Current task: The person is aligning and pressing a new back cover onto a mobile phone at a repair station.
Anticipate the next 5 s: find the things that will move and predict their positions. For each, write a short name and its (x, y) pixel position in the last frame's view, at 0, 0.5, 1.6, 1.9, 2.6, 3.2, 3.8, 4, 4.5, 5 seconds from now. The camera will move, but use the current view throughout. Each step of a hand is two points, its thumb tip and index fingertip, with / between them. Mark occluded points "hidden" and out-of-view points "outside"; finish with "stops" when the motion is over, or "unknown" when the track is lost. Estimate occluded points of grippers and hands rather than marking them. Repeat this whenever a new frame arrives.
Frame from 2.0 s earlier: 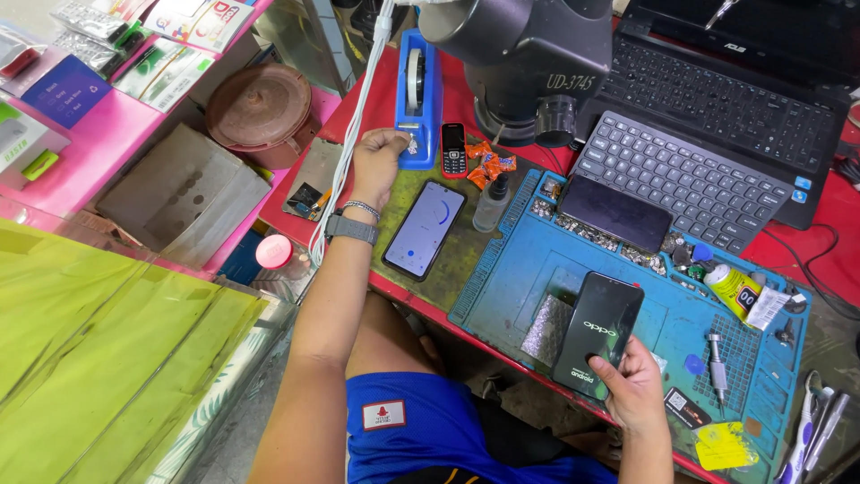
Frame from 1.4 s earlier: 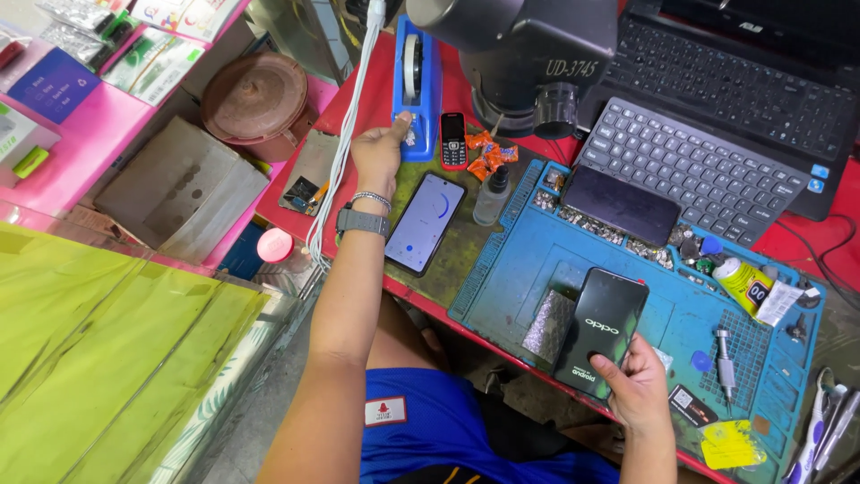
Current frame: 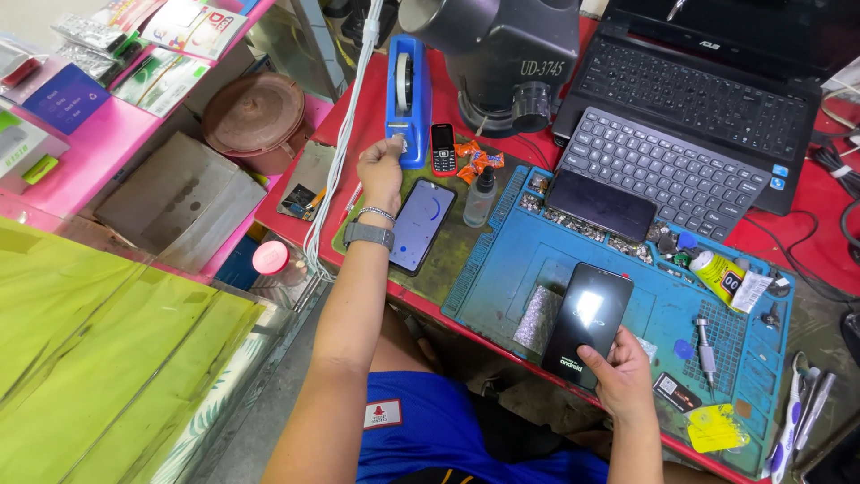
blue Oppo smartphone: (587, 327) (585, 324) (543, 381) (536, 366) (523, 359) (532, 362) (532, 360) (533, 362) (527, 356) (525, 357)
piece of clear tape: hidden (482, 275) (575, 347) (606, 364) (538, 395) (541, 398) (541, 395) (541, 393) (536, 394) (534, 393)
left hand: (398, 140)/(402, 141) (486, 281)/(481, 260) (556, 391)/(560, 376) (545, 377)/(548, 352) (524, 377)/(528, 336) (531, 381)/(542, 337) (532, 378)/(540, 339) (533, 383)/(543, 344) (532, 379)/(527, 336) (538, 379)/(523, 334)
right hand: (582, 350)/(595, 315) (575, 344)/(590, 320) (571, 354)/(575, 349) (622, 369)/(623, 368) (543, 401)/(544, 405) (545, 398)/(549, 400) (546, 397)/(550, 400) (544, 394)/(549, 396) stops

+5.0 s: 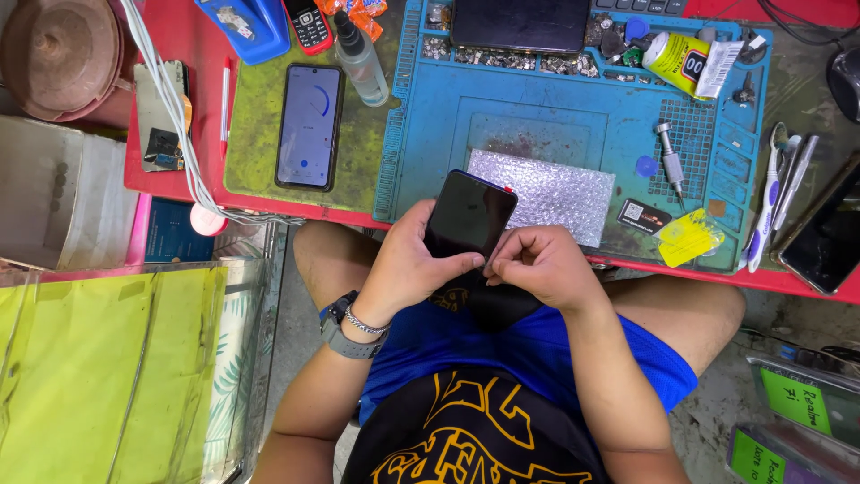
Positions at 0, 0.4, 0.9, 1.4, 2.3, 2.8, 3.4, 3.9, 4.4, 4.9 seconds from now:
blue Oppo smartphone: (461, 239) (462, 239) (462, 240) (464, 241) (467, 254) (460, 271) (447, 300) (450, 302) (471, 217) (522, 167)
piece of clear tape: (486, 270) (486, 270) (486, 270) (488, 271) (490, 281) (483, 290) (498, 287) (494, 294) hidden hidden
left hand: (477, 259)/(454, 213) (482, 258)/(456, 213) (482, 256)/(458, 219) (484, 255)/(463, 222) (497, 271)/(485, 221) (475, 290)/(475, 237) (463, 308)/(472, 301) (475, 314)/(479, 307) (503, 235)/(492, 223) (261, 62)/(281, 66)
right hand: (492, 267)/(496, 268) (494, 269)/(495, 269) (492, 269)/(495, 269) (494, 270)/(498, 271) (494, 284)/(498, 281) (481, 287)/(488, 291) (497, 291)/(499, 296) (495, 300)/(497, 297) (513, 238)/(498, 233) (522, 197)/(522, 176)

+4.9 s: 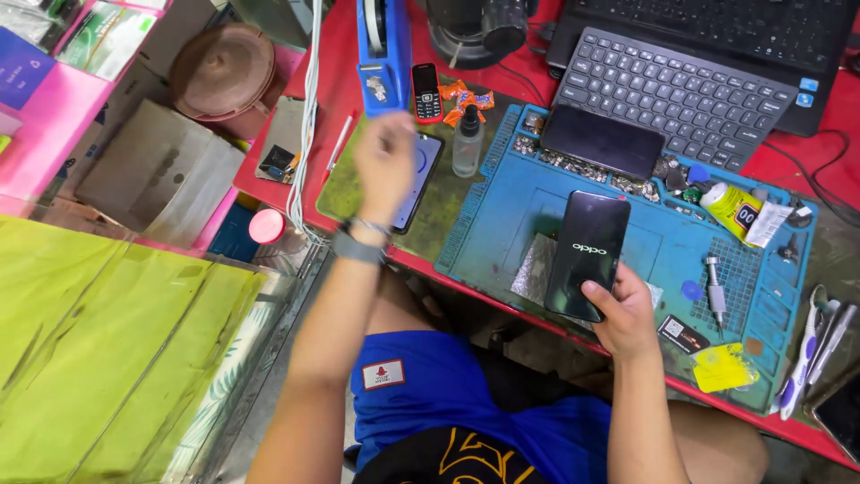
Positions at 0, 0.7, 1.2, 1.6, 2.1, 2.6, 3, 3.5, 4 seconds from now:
blue Oppo smartphone: (586, 255) (577, 259) (574, 259) (572, 261) (572, 262) (576, 262) (574, 263) (576, 261) (538, 326)
left hand: (400, 120)/(414, 126) (363, 59)/(368, 58) (366, 66)/(369, 69) (369, 74)/(370, 75) (370, 62)/(376, 83) (362, 60)/(361, 90) (380, 77)/(377, 86) (379, 133)/(374, 130) (521, 316)/(520, 256)
right hand: (581, 281)/(584, 263) (576, 286)/(576, 260) (573, 289)/(574, 264) (572, 291)/(573, 265) (572, 292)/(572, 265) (575, 290)/(573, 267) (570, 288)/(579, 269) (568, 286)/(577, 263) (553, 350)/(548, 317)

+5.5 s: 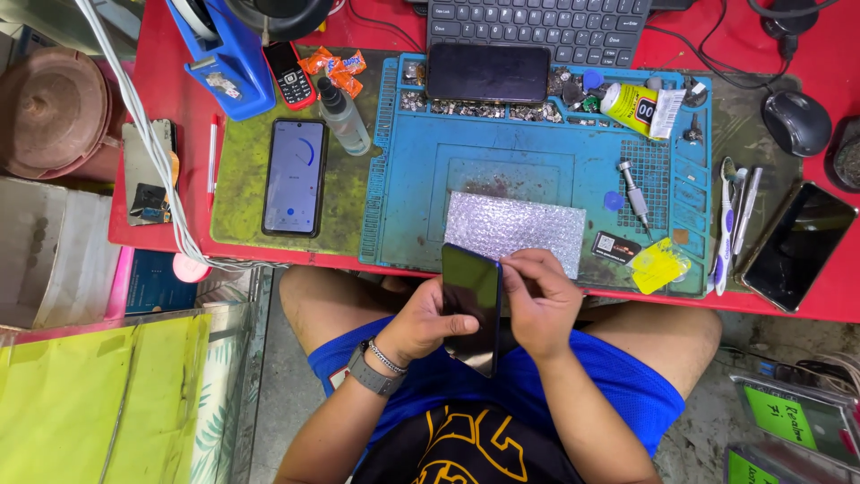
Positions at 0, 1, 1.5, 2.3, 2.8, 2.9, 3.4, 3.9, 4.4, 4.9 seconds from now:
blue Oppo smartphone: (472, 307) (452, 284) (451, 285) (449, 282) (451, 282) (451, 282) (456, 287) (456, 289) (453, 313) (446, 308)
piece of clear tape: (501, 263) (477, 304) (477, 301) (477, 300) (478, 300) (478, 300) (480, 305) (480, 308) (481, 322) (474, 316)
left hand: (485, 321)/(487, 291) (461, 298)/(456, 255) (462, 295)/(452, 255) (465, 298)/(449, 253) (470, 295)/(447, 253) (470, 293)/(448, 253) (476, 298)/(459, 260) (477, 304)/(465, 257) (474, 317)/(461, 267) (463, 314)/(454, 268)
right hand: (500, 266)/(501, 261) (485, 299)/(489, 298) (488, 295)/(489, 296) (480, 300)/(486, 298) (480, 302)/(484, 298) (479, 303)/(484, 298) (480, 307)/(484, 303) (481, 308)/(485, 304) (479, 334)/(484, 327) (475, 314)/(474, 312)

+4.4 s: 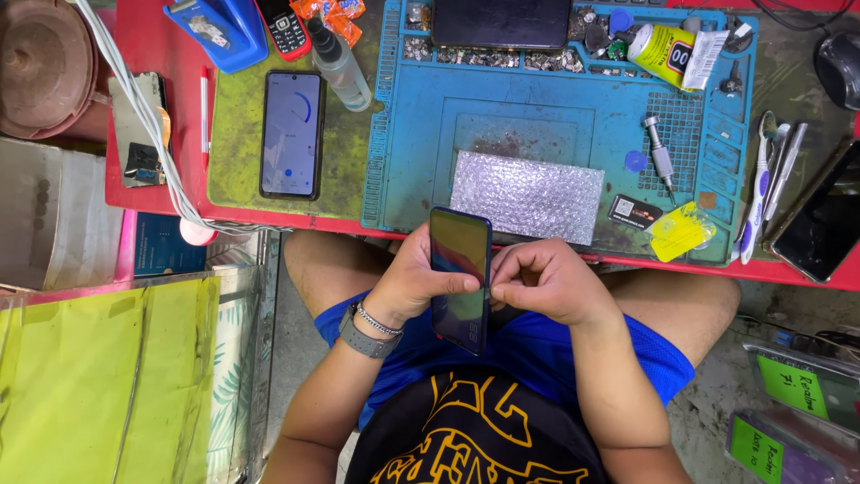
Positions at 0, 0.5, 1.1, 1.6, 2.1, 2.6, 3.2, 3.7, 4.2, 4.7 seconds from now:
blue Oppo smartphone: (460, 280) (452, 274) (433, 285) (452, 225) (504, 167) (513, 162) (507, 168) stops
left hand: (482, 283)/(470, 231) (471, 280)/(462, 233) (457, 300)/(436, 287) (479, 226)/(464, 200) (374, 147)/(385, 130) (177, 55)/(188, 43) outside (182, 18)/(191, 24) (177, 14)/(184, 60) (178, 2)/(194, 36)
right hand: (487, 301)/(493, 294) (483, 281)/(483, 278) (478, 285)/(483, 286) (483, 253)/(467, 233) (535, 184)/(517, 158) (543, 170)/(518, 157) (538, 177)/(513, 162) (538, 178)/(516, 168) stops

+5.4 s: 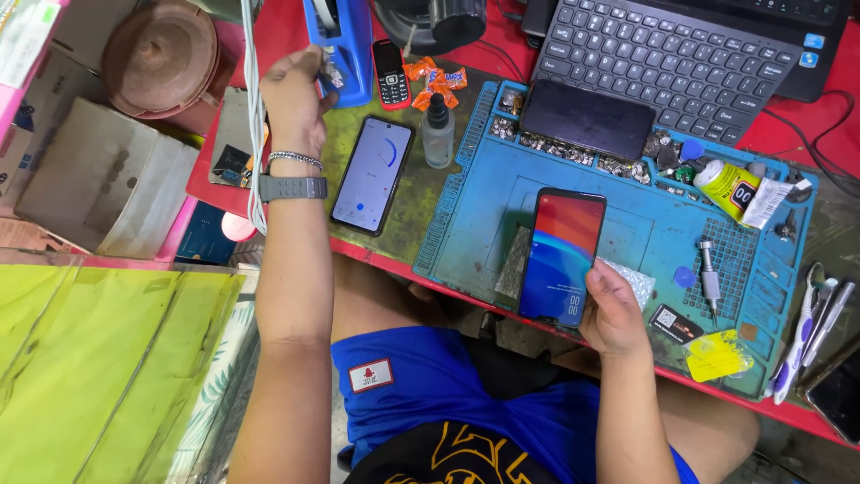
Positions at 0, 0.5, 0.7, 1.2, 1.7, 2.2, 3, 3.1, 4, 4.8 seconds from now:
blue Oppo smartphone: (562, 257) (560, 259) (560, 258) (560, 258) (560, 260) (561, 257) (533, 308) (529, 303) (509, 342) (530, 307)
piece of clear tape: hidden hidden hidden hidden hidden hidden (512, 240) (497, 234) (540, 319) (593, 326)
left hand: (317, 51)/(323, 55) (320, 60)/(323, 64) (319, 59)/(320, 70) (322, 40)/(311, 71) (306, 48)/(328, 67) (334, 64)/(335, 67) (523, 287)/(513, 243) (514, 286)/(498, 239) (507, 373)/(524, 337) (540, 328)/(533, 299)
right hand: (591, 274)/(572, 255) (589, 274)/(570, 256) (589, 274)/(569, 255) (589, 275)/(568, 253) (589, 274)/(572, 250) (591, 271)/(571, 249) (576, 323)/(550, 299) (580, 338)/(561, 299) (546, 326)/(548, 309) (609, 321)/(608, 320)

